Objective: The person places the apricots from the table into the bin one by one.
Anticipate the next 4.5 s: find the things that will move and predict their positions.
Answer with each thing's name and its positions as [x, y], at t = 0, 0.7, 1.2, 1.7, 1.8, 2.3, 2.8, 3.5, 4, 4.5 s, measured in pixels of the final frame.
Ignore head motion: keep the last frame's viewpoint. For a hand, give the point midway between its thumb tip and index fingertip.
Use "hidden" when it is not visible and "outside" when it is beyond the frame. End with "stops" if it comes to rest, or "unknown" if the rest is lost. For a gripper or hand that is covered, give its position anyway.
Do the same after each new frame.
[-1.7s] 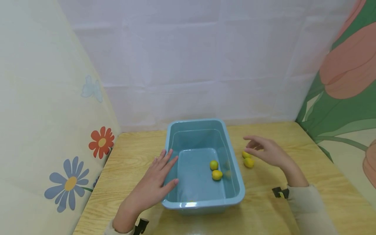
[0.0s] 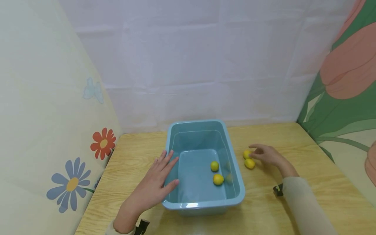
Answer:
small yellow apricot: [247, 155] [247, 154] [249, 153] [250, 152] [250, 151] [249, 151] [246, 151] [232, 153] [214, 198] [214, 198]
right hand: [242, 151] [241, 153] [242, 152] [243, 151] [243, 151] [242, 151] [239, 150] [225, 154] [218, 155] [226, 152]

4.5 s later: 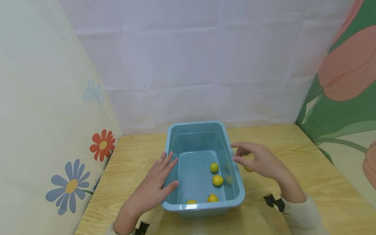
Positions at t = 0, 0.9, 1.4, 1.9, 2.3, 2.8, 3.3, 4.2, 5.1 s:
small yellow apricot: [248, 168] [248, 168] [248, 168] [248, 168] [250, 165] [250, 165] [249, 161] [247, 154] [240, 154]
right hand: [226, 153] [240, 153] [244, 159] [244, 162] [244, 165] [244, 165] [244, 161] [241, 155] [234, 154]

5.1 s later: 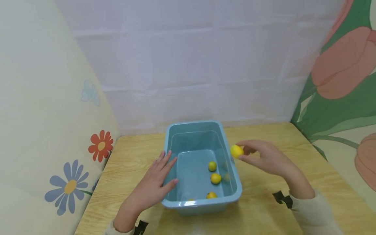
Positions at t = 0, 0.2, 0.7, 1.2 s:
small yellow apricot: [237, 151] [231, 153] [217, 159] [203, 174]
right hand: [231, 151] [226, 153] [213, 159] unknown

